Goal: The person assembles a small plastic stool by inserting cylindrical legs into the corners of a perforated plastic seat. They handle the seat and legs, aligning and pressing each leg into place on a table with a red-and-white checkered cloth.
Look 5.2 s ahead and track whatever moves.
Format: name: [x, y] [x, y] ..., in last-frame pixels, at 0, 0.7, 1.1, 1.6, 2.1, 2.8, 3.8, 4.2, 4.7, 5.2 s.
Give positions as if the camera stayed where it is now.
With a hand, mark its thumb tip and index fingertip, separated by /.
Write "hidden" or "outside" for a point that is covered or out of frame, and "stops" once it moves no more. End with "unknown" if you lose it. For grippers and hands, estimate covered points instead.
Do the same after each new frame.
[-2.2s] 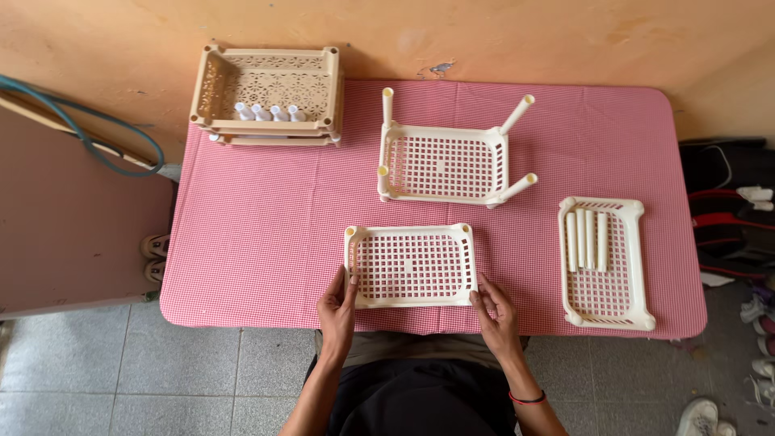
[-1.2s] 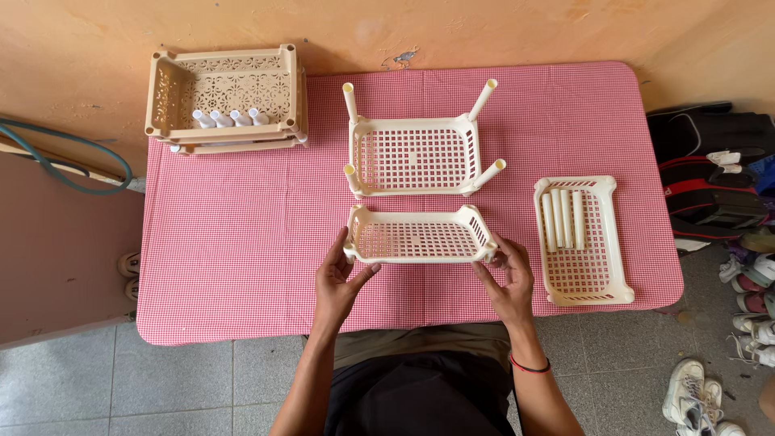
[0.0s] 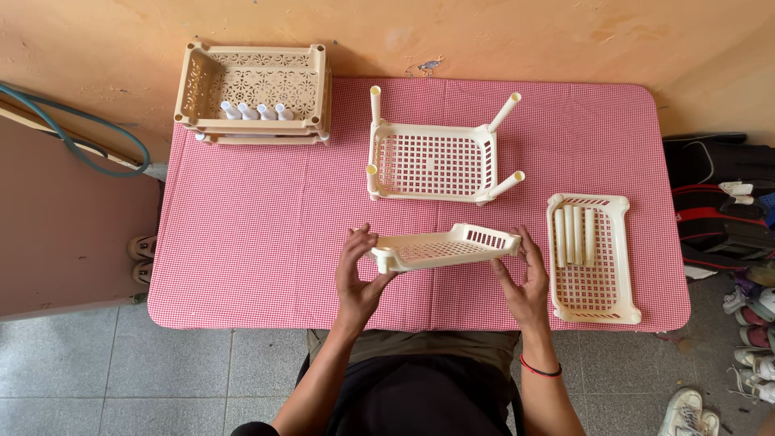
left hand: [403, 273]/[379, 242] [445, 273]/[438, 244] [437, 276]/[427, 237] [453, 294]/[456, 263] [404, 269]/[390, 229] [418, 278]/[416, 247] [456, 303]/[459, 264] [455, 314]/[454, 260] [388, 273]/[366, 227] [384, 283]/[366, 243]
right hand: [494, 260]/[517, 225] [443, 280]/[462, 246] [460, 293]/[467, 259] [455, 299]/[465, 263] [509, 291]/[514, 256] [488, 282]/[519, 249] [457, 295]/[467, 258] [460, 296]/[475, 257] [511, 290]/[522, 255] [526, 258]/[540, 225]

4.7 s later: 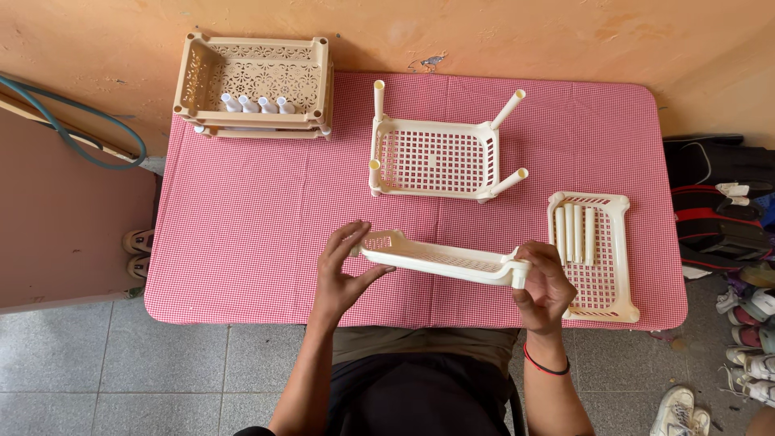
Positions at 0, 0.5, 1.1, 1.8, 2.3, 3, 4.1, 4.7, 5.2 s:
white perforated plastic tray: [442, 258] [446, 254] [449, 251] [450, 252] [457, 257] [434, 242] [439, 245] [439, 251] [435, 256]
left hand: [391, 272]/[370, 225] [387, 282]/[370, 242] [441, 280]/[436, 244] [453, 292]/[457, 250] [431, 288]/[419, 241] [421, 277]/[421, 246] [452, 304]/[453, 256] [377, 254]/[347, 213] [370, 242]/[357, 220]
right hand: [515, 290]/[527, 255] [531, 258]/[545, 225] [441, 296]/[454, 251] [452, 290]/[462, 254] [479, 289]/[484, 258] [493, 272]/[526, 229] [464, 291]/[474, 256] [530, 279]/[526, 245] [521, 238]/[510, 221]

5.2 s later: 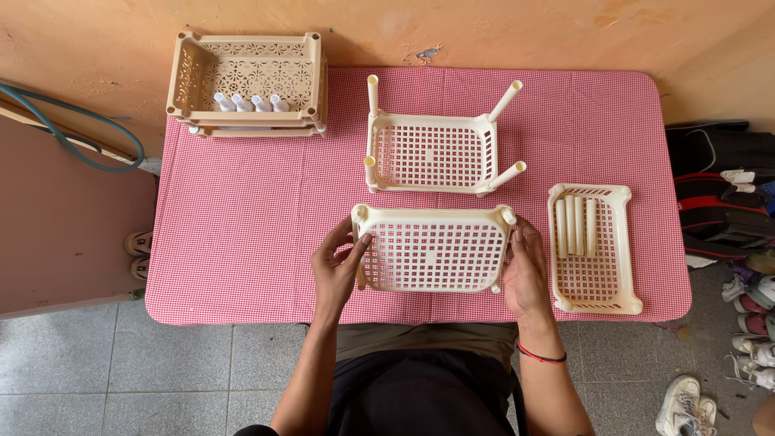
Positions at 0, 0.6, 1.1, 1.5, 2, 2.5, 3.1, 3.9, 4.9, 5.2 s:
white perforated plastic tray: [432, 253] [431, 251] [427, 239] [427, 231] [431, 227] [441, 194] [445, 113] [449, 109] [450, 118] [452, 119]
left hand: [367, 241]/[353, 218] [363, 235]/[356, 217] [317, 243]/[336, 222] [331, 247]/[333, 243] [348, 263]/[332, 225] [353, 229]/[338, 193] [355, 133]/[350, 87] [361, 136]/[353, 89] [358, 148]/[359, 119] [364, 160]/[364, 131]
right hand: [519, 234]/[509, 216] [505, 245]/[502, 218] [551, 280]/[517, 229] [549, 281]/[517, 249] [517, 261]/[526, 233] [528, 226]/[537, 196] [574, 135]/[536, 111] [566, 132]/[540, 106] [539, 151]/[539, 119] [524, 163]/[542, 122]

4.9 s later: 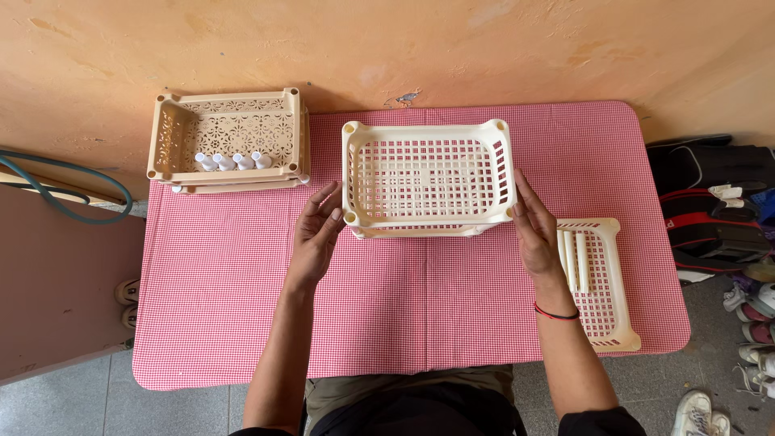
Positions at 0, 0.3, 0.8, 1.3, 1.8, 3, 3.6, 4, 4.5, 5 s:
white perforated plastic tray: [427, 177] [429, 178] [427, 176] [427, 176] [428, 179] [427, 245] [429, 250] [429, 249] [424, 245] [424, 245]
white perforated tray with four legs: [419, 206] [419, 206] [419, 206] [419, 206] [406, 197] [407, 253] [411, 259] [414, 259] [425, 255] [425, 255]
left hand: [338, 212]/[337, 183] [345, 223]/[343, 193] [318, 196]/[329, 172] [349, 152]/[343, 125] [351, 149]/[352, 132] [345, 209]/[348, 196] [344, 216]/[348, 203] [344, 216]/[349, 205] [329, 194]/[334, 170] [467, 210]/[486, 168]
right hand: [517, 206]/[515, 174] [504, 219]/[518, 179] [532, 200]/[521, 164] [427, 166]/[421, 130] [361, 143]/[346, 122] [356, 208]/[334, 189] [354, 212]/[339, 201] [357, 213]/[340, 192] [465, 191]/[457, 158] [498, 217]/[501, 192]

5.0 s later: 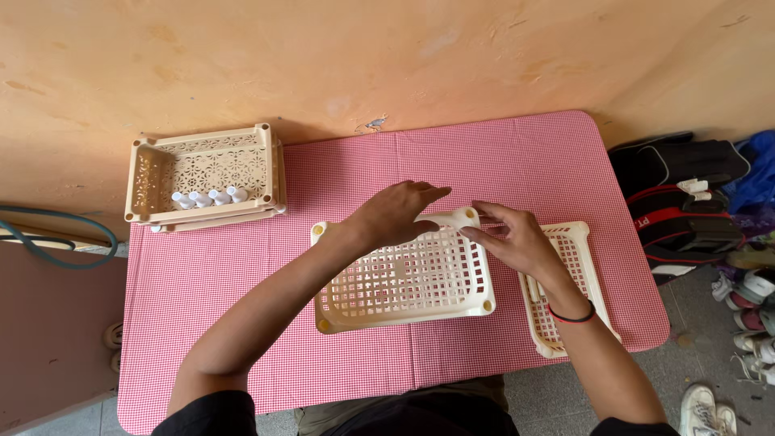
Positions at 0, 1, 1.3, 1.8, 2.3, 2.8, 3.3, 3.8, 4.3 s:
white perforated plastic tray: [397, 271] [403, 267] [403, 268] [405, 268] [408, 265] stops
left hand: [437, 231]/[451, 189] [459, 221]/[460, 214] [460, 222]/[462, 214] [465, 220]/[475, 193] [482, 317]/[497, 294] [474, 302]/[491, 288] [484, 303]/[492, 289] [480, 303]/[492, 290] [475, 306]/[491, 293]
right hand: [468, 234]/[470, 210] [465, 222]/[463, 212] [465, 224]/[463, 214] [469, 222]/[466, 207] [495, 288]/[498, 255] [481, 302]/[491, 273] [480, 302]/[491, 274] [482, 300]/[493, 273] [486, 302]/[498, 277]

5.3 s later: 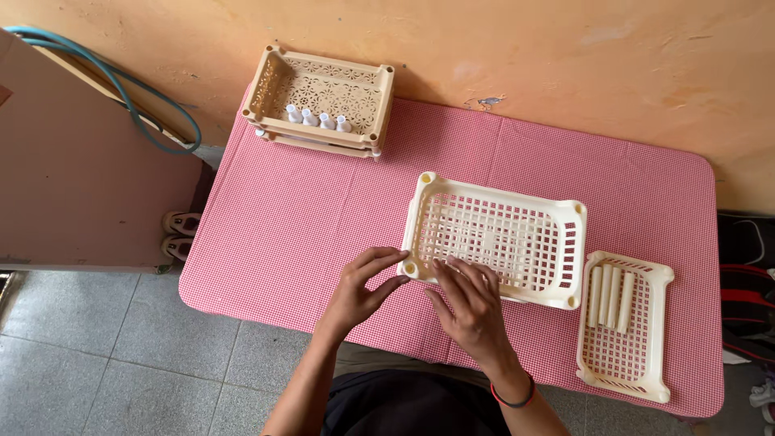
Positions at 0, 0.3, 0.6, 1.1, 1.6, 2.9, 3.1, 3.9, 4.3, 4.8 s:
white perforated plastic tray: [493, 240] [492, 237] [494, 234] [503, 212] [513, 201] [509, 197] [507, 197] [508, 198] [508, 199] [512, 202]
white perforated tray with four legs: [473, 247] [470, 242] [472, 241] [477, 278] [479, 275] [481, 278] stops
left hand: [407, 283]/[409, 253] [408, 278]/[413, 250] [412, 279]/[416, 253] [466, 283]/[469, 238] [502, 255]/[499, 206] [504, 253]/[502, 201] [503, 252]/[501, 202] [504, 252]/[502, 207] [504, 255]/[504, 210] [485, 261]/[469, 197]
right hand: [426, 292]/[434, 264] [417, 278]/[409, 261] [424, 280]/[418, 262] [476, 273]/[480, 239] [511, 250]/[529, 202] [508, 244]/[513, 207] [507, 244]/[513, 208] [507, 247]/[508, 214] [509, 246]/[510, 218] [529, 250]/[530, 221]

